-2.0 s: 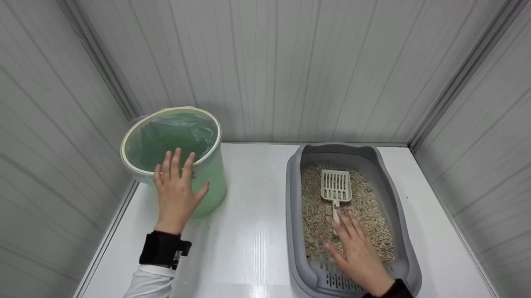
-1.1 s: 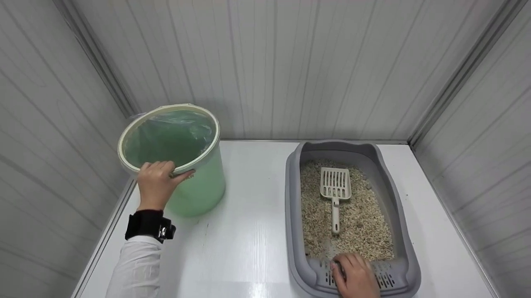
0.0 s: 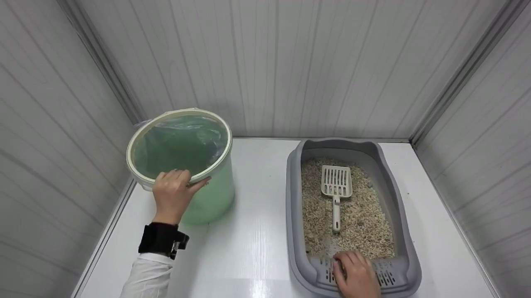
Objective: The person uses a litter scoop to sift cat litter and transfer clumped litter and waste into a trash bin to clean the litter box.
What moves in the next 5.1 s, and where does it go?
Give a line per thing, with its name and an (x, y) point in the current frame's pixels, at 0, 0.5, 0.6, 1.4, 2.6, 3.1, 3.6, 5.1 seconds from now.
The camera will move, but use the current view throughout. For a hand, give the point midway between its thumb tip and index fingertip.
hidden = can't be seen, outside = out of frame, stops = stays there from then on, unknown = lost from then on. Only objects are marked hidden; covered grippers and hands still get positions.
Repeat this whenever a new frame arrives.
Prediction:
green trash bin with plastic liner: (183, 164) (194, 172) (198, 175) (211, 187) stops
cream slotted litter scoop: (336, 190) (336, 190) (336, 190) (336, 190) (336, 190) (336, 190) (333, 187) (381, 241)
left hand: (195, 182) (209, 194) (214, 197) (232, 214) (323, 266) stops
right hand: (331, 258) (331, 259) (332, 259) (331, 259) (340, 198) (330, 213) (338, 202) (397, 255)

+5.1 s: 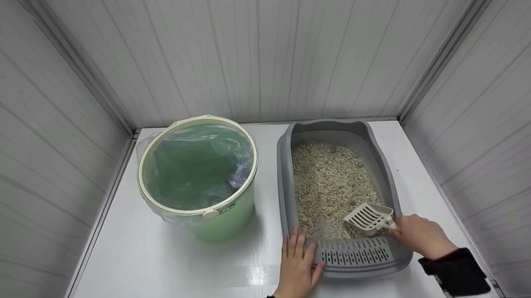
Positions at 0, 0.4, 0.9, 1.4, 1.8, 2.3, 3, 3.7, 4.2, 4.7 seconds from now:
cream slotted litter scoop: (375, 219) (373, 222) (368, 216) (362, 211) (356, 206) (346, 196) (342, 192) (339, 180) (341, 175) (344, 173)
right hand: (392, 231) (390, 232) (382, 227) (372, 220) (364, 211) (353, 202) (349, 195) (350, 195) (353, 198) (356, 197)

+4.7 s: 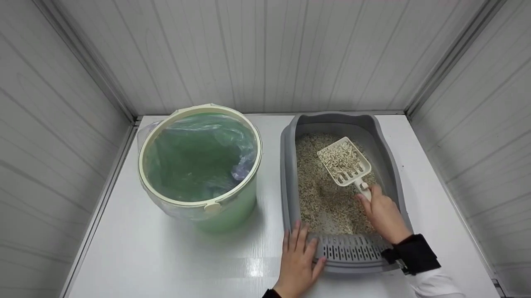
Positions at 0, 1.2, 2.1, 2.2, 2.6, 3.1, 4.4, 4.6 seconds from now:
cream slotted litter scoop: (348, 168) (351, 170) (348, 172) (349, 171) (352, 171) (351, 170) (344, 151) (325, 137)
right hand: (360, 192) (360, 195) (361, 194) (363, 195) (368, 194) (365, 192) (362, 175) (349, 163)

